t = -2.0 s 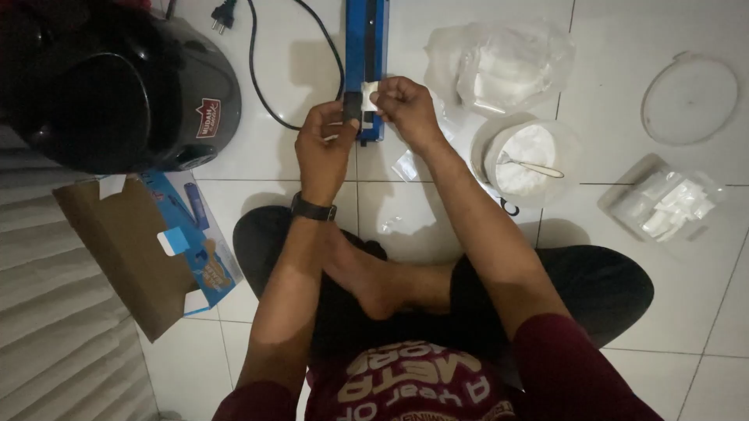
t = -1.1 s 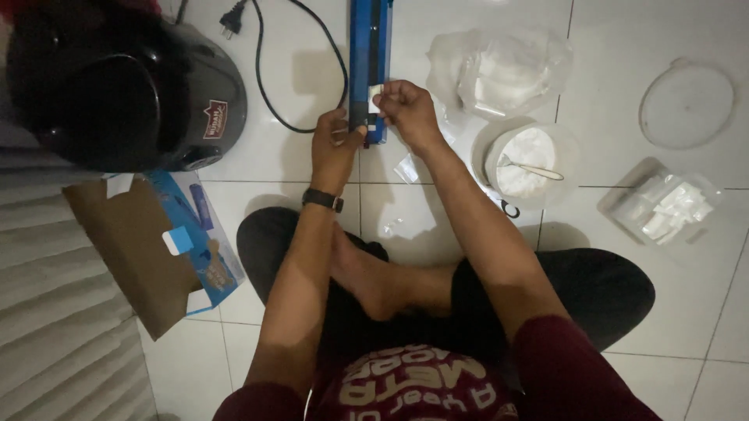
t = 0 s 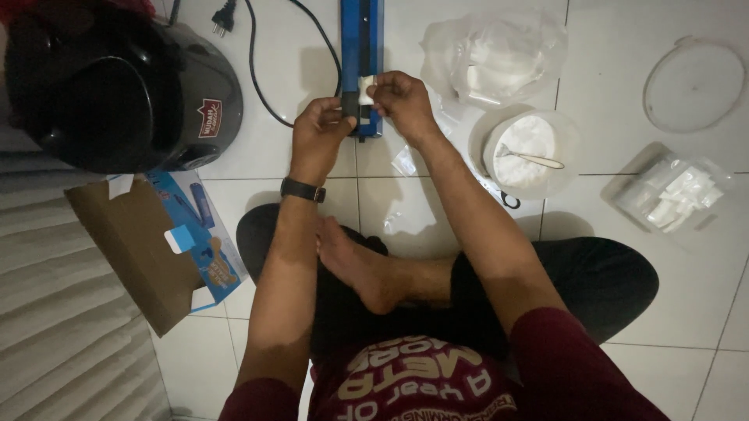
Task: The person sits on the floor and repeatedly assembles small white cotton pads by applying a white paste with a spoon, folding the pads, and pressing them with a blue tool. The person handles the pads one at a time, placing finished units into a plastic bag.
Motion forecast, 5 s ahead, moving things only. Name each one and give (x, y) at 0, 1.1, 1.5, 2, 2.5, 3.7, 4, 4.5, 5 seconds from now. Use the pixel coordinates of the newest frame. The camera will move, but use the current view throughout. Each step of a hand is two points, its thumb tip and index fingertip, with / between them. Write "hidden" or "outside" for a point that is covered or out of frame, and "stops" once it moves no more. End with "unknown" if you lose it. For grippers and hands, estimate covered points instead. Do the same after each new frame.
small plastic sachet of white powder: (366, 90) (371, 86) (419, 134) (449, 214) (464, 243) (506, 293) (477, 271) (487, 248) hidden
left hand: (355, 120)/(345, 102) (305, 86)/(330, 91) (391, 160)/(386, 146) (428, 217)/(431, 215) (463, 281)/(455, 272) (430, 245)/(443, 223) (446, 244)/(458, 220) (484, 239)/(481, 214) (432, 182)/(430, 170)
right hand: (369, 90)/(370, 85) (377, 88)/(377, 84) (425, 135)/(428, 131) (455, 215)/(464, 208) (480, 250)/(471, 233) (507, 279)/(503, 276) (477, 262)/(478, 267) (502, 249)/(501, 252) (738, 230)/(737, 221)

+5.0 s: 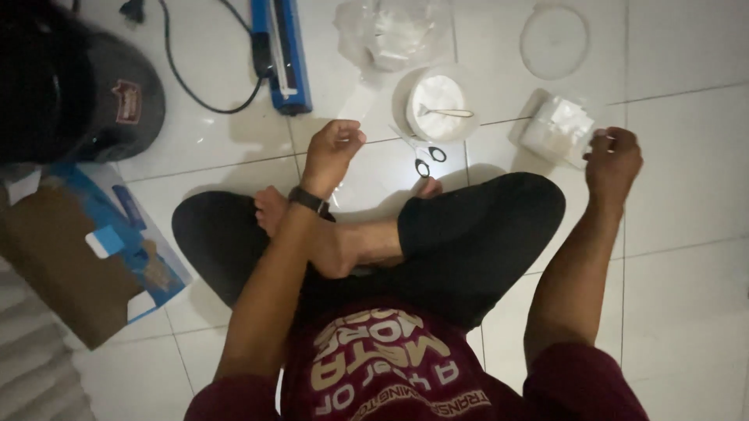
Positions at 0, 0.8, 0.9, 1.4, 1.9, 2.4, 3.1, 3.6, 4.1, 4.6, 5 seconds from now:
small clear plastic sachet: hidden (362, 163) (364, 161) (366, 147) (366, 149) (370, 149) stops
left hand: (363, 134)/(360, 127) (351, 179)/(351, 178) (360, 164)/(363, 159) (367, 148)/(363, 140) (363, 148)/(365, 145) (367, 148)/(367, 143) (368, 153)/(370, 148) (366, 148)/(366, 144) (363, 148)/(364, 145) (367, 148)/(368, 139) (368, 139)/(370, 135)
right hand: (606, 134)/(604, 130) (378, 168)/(369, 153) (368, 170)/(366, 151) (376, 142)/(373, 144) (367, 146)/(369, 138) (371, 140)/(371, 144) (367, 146)/(377, 131) (369, 143)/(369, 137) (368, 141)/(364, 136) (369, 144)/(370, 145) (378, 139)/(375, 142)

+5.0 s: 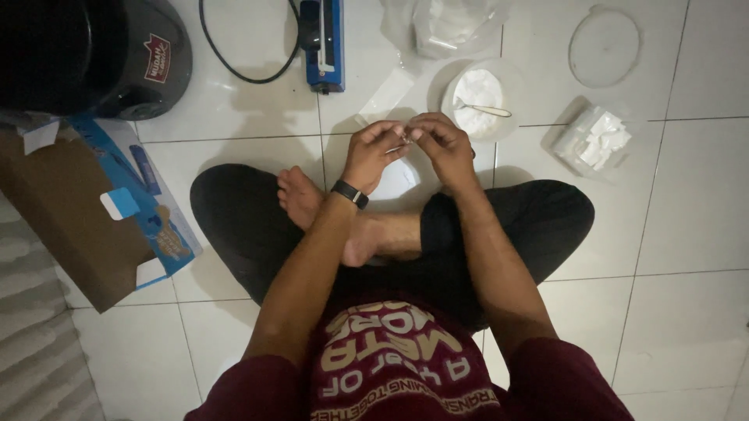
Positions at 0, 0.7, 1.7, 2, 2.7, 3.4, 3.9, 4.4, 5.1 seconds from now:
small clear plastic sachet: (406, 134) (435, 128) (458, 123) (457, 127) (452, 124) (450, 119) (456, 123) (440, 118) (465, 98)
metal spoon with cream handle: (483, 109) (483, 109) (483, 109) (483, 109) (483, 108) (470, 111) (467, 111) (476, 115) (525, 92)
left hand: (402, 128)/(404, 124) (429, 117)/(433, 115) (453, 109)/(457, 107) (454, 112)/(457, 111) (449, 107)/(454, 108) (443, 107)/(449, 106) (449, 113)/(456, 115) (433, 105)/(439, 105) (460, 83)/(465, 86)
right hand: (414, 131)/(411, 133) (442, 126)/(437, 132) (474, 115)/(466, 127) (476, 114)/(468, 128) (526, 91)/(517, 93) (502, 112)/(498, 115) (502, 115)/(497, 114) (495, 115)/(488, 108) (568, 82)/(563, 77)

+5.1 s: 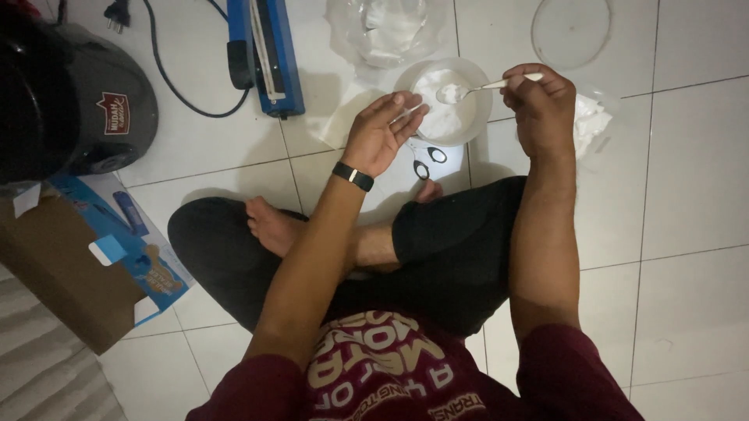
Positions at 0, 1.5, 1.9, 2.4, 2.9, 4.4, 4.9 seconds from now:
small clear plastic sachet: (411, 111) (428, 104) (429, 105) (428, 108) (422, 105) (415, 105) (422, 107)
metal spoon with cream handle: (489, 87) (476, 91) (464, 110) (469, 119) (474, 113) (502, 82) (484, 85)
left hand: (401, 98)/(410, 98) (417, 94)/(425, 90) (413, 96)/(427, 88) (412, 101)/(425, 96) (404, 100)/(417, 93) (397, 102)/(412, 95) (404, 102)/(419, 97)
right hand: (514, 81)/(507, 77) (493, 87)/(492, 83) (477, 117)/(473, 106) (484, 129)/(481, 117) (490, 120)/(490, 109) (532, 75)/(522, 76) (509, 76)/(503, 77)

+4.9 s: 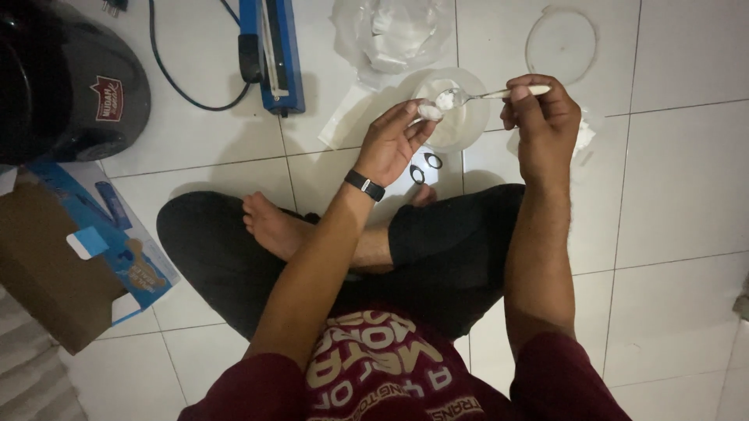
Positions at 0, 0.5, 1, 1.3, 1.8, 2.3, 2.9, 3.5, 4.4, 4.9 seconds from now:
small clear plastic sachet: (429, 112) (431, 113) (431, 112) (431, 112) (407, 116) (411, 124) (421, 134) (436, 131) (420, 150) (431, 182)
metal spoon with cream handle: (491, 95) (480, 101) (487, 101) (500, 96) (454, 122) (450, 120) stops
left hand: (413, 106)/(426, 102) (415, 108)/(425, 102) (414, 107)/(425, 101) (414, 107)/(425, 101) (389, 111)/(400, 107) (395, 119)/(406, 113) (407, 125)/(418, 118) (372, 123)/(397, 117) (412, 154)/(413, 143) (397, 153)/(406, 143)
right hand: (517, 88)/(511, 88) (498, 102)/(494, 96) (506, 100)/(500, 96) (523, 94)/(516, 93) (463, 122)/(462, 121) (456, 121)/(452, 117) (431, 133)/(433, 131) (453, 122)/(451, 128) (429, 142)/(430, 145) (443, 163)/(446, 167)

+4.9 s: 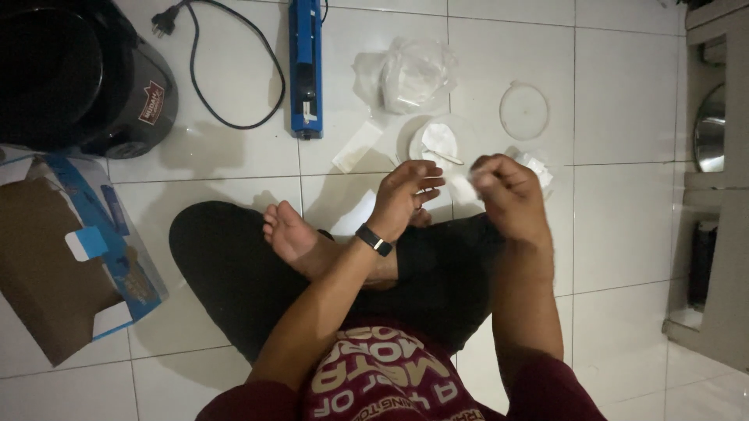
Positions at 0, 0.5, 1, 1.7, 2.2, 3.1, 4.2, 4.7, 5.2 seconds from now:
small clear plastic sachet: (463, 187) (461, 175) (457, 174) (460, 187) (470, 179) (474, 173) (498, 186) (500, 187) (491, 187)
left hand: (426, 169)/(431, 163) (418, 164)/(426, 158) (421, 157)/(432, 148) (454, 190)/(459, 176) (461, 173)/(462, 170) (473, 164)/(473, 163) (495, 182)/(483, 141) (514, 188)/(512, 182) (484, 179)/(490, 172)
right hand: (477, 170)/(475, 177) (468, 162)/(469, 165) (462, 167)/(460, 167) (462, 184)/(465, 182) (482, 186)/(486, 171) (502, 184)/(532, 137) (519, 177)/(512, 178) (501, 180)/(502, 173) (505, 180)/(505, 176)

